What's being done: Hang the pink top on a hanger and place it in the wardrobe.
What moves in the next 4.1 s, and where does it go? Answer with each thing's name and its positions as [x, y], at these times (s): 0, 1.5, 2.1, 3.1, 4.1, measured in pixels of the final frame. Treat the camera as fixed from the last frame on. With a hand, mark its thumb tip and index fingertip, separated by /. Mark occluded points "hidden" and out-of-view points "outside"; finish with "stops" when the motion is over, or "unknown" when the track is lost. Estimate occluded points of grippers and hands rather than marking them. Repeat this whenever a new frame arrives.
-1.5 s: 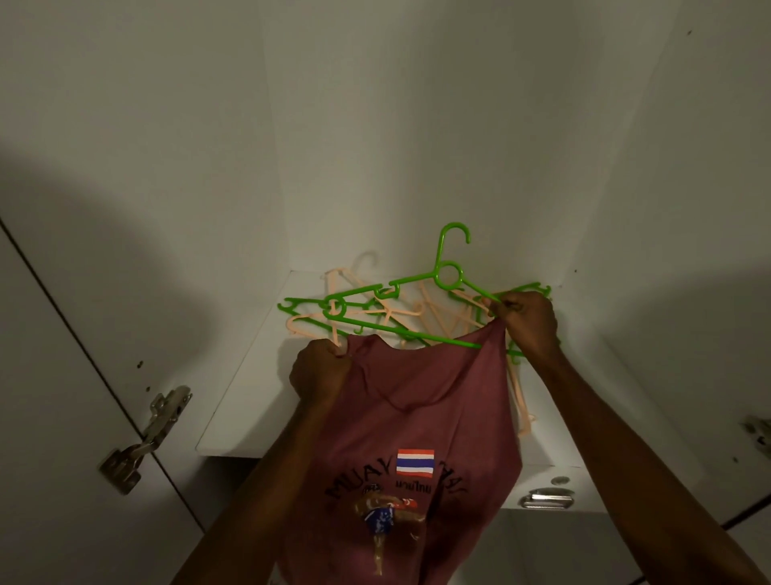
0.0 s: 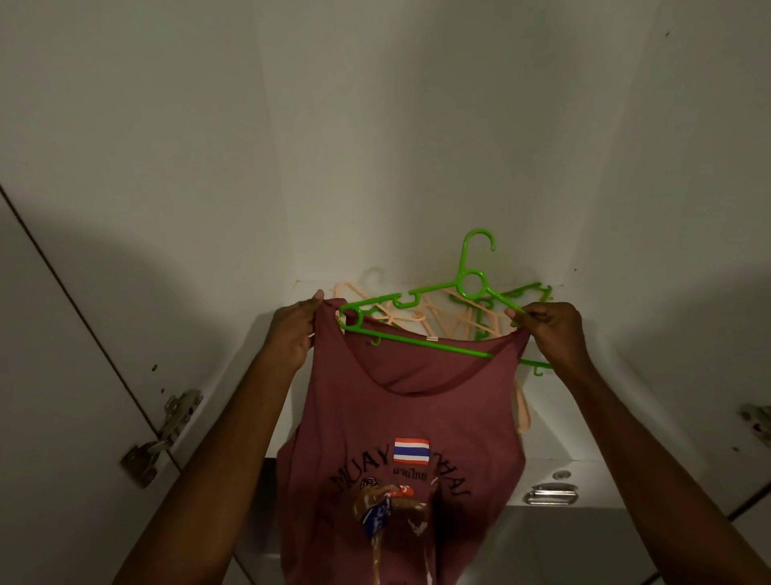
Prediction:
dark pink Muay Thai tank top: [404, 464] [406, 489] [408, 488] [416, 419] [430, 323]
green plastic hanger: [467, 309] [426, 325] [428, 314] [427, 208] [445, 65]
left hand: [324, 296]/[328, 308] [378, 338]/[376, 318] [359, 343]/[345, 325] [324, 205]/[326, 200] [317, 72]/[303, 96]
right hand: [507, 311]/[511, 319] [466, 316]/[470, 317] [472, 306]/[475, 309] [519, 229]/[518, 238] [594, 51]/[609, 111]

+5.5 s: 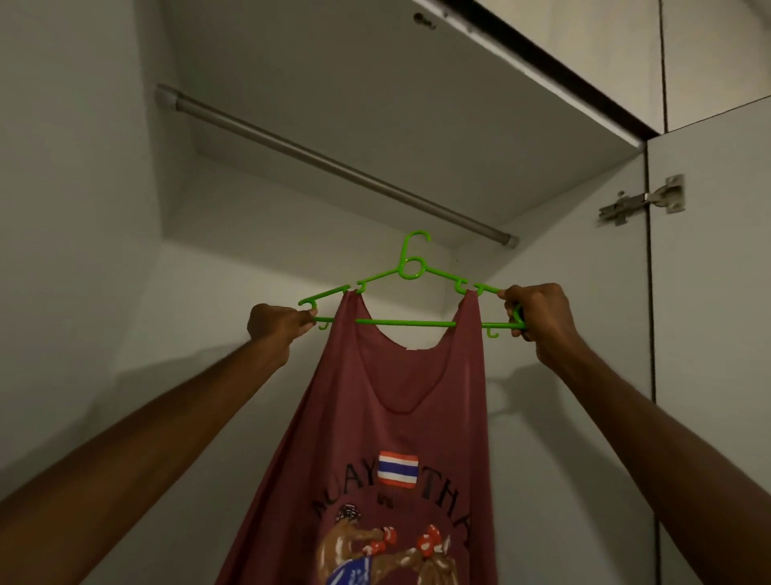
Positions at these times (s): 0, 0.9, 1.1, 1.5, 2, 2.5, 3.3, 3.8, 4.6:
dark pink Muay Thai tank top: [383, 501] [440, 413] [444, 400] [453, 416] [456, 427] [447, 434] [462, 451] [462, 459] [465, 477]
green plastic hanger: [411, 289] [458, 278] [463, 270] [470, 284] [466, 292] [467, 304] stops
left hand: [318, 314]/[304, 319] [393, 301]/[394, 299] [403, 292]/[407, 289] [414, 305]/[419, 301] [422, 340]/[427, 341] [437, 368]/[431, 365] [399, 411]/[395, 410] [390, 474]/[389, 462] outside
right hand: [504, 296]/[504, 312] [523, 265]/[523, 278] [526, 257]/[527, 270] [536, 268]/[538, 285] [531, 281]/[535, 295] [499, 382]/[510, 379] [548, 420]/[553, 399] [467, 516]/[469, 487] outside

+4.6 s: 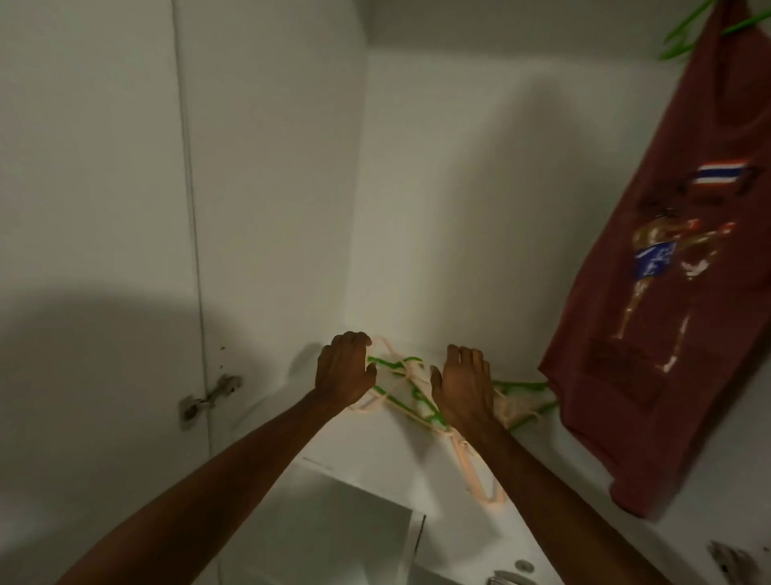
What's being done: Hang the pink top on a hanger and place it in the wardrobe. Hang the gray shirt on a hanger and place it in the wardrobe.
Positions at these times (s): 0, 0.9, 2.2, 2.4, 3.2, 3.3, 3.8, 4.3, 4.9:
left hand: [373, 365]/[367, 345] outside unknown
right hand: [435, 378]/[452, 368] outside/[114, 549] unknown

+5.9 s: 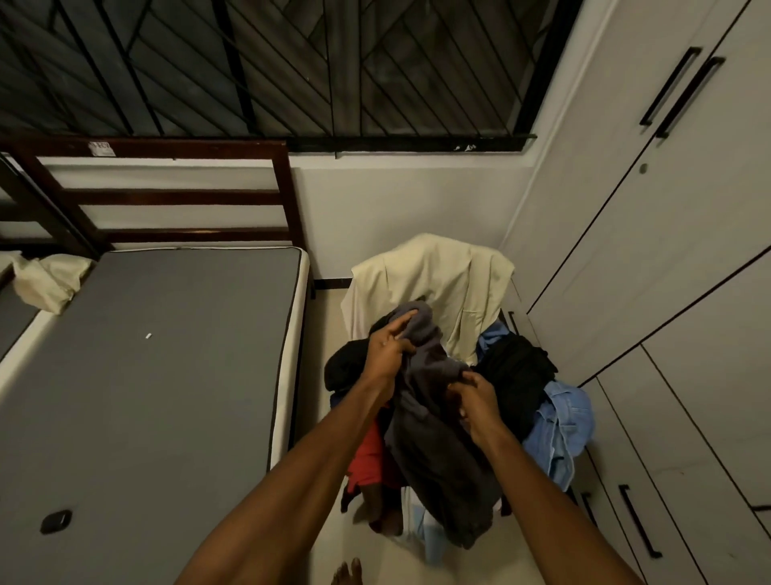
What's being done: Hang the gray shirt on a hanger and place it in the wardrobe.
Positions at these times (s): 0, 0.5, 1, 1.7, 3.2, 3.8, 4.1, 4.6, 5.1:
gray button-up shirt: [436, 422] [454, 423] [455, 442] [505, 480] outside outside outside hidden outside
left hand: [412, 355]/[421, 317] [514, 342]/[523, 323] [559, 404]/[585, 396] [565, 540]/[506, 489] unknown

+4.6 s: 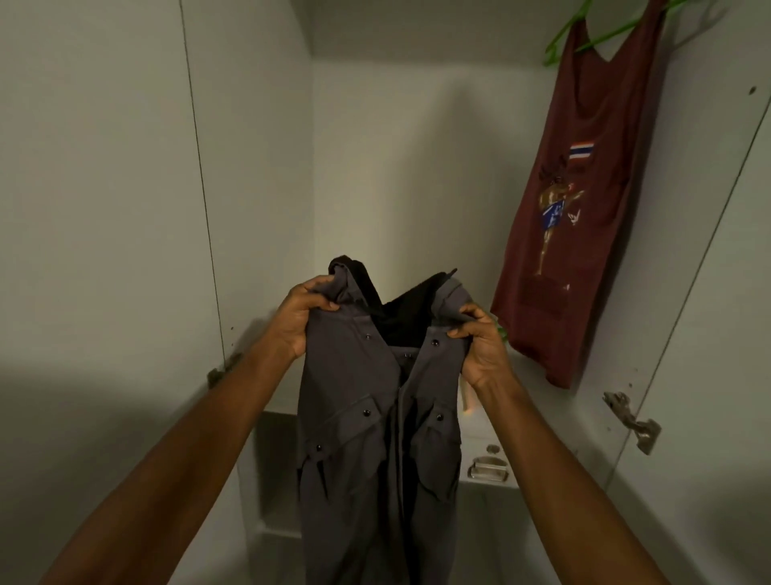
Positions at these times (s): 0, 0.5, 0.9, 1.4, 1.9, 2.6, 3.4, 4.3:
gray button-up shirt: [383, 434] [383, 386] [382, 409] [380, 422] [383, 429] [384, 426] stops
peach plastic hanger: hidden hidden hidden [450, 352] [448, 347] [452, 348] [410, 273] [383, 300]
left hand: [336, 309]/[342, 282] [346, 296]/[348, 272] [348, 332]/[351, 314] [350, 350]/[335, 347] [361, 363]/[339, 356] [354, 361]/[338, 350] [371, 364]/[359, 342] [373, 361]/[365, 370]
right hand: [451, 338]/[455, 311] [431, 317]/[428, 294] [423, 343]/[413, 322] [406, 358]/[416, 338] [451, 353]/[460, 350] [470, 338]/[463, 333] [428, 282]/[424, 275] [402, 303]/[400, 295]

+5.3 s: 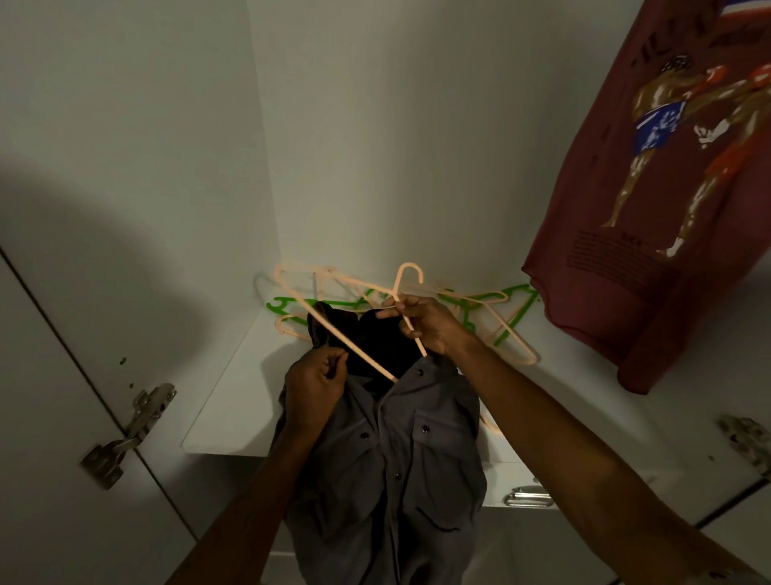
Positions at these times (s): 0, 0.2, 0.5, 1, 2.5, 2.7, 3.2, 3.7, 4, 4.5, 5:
gray button-up shirt: [388, 449] [384, 447] [387, 448] [384, 446] [370, 448] [370, 444] [368, 444] [375, 464] [376, 468] stops
peach plastic hanger: [367, 320] [372, 328] [404, 329] [401, 331] [390, 336] [390, 337] [364, 345] [372, 352] [370, 366] [379, 368] [379, 371]
left hand: [342, 358]/[339, 359] [328, 357]/[320, 342] [321, 359]/[316, 353] [306, 327]/[313, 338] [283, 314]/[275, 303] [278, 304]/[275, 299] [317, 280]/[307, 271] [365, 348]/[339, 334] [368, 398]/[355, 391] [367, 409]/[358, 405] [367, 405]/[350, 413]
right hand: [398, 309]/[387, 309] [400, 317]/[391, 320] [430, 317]/[430, 319] [430, 314]/[426, 321] [418, 294]/[416, 296] [414, 294]/[412, 297] [374, 323]/[366, 323] [371, 353]/[380, 350] [369, 359]/[377, 353] [408, 382]/[427, 393] [412, 407]/[419, 417]

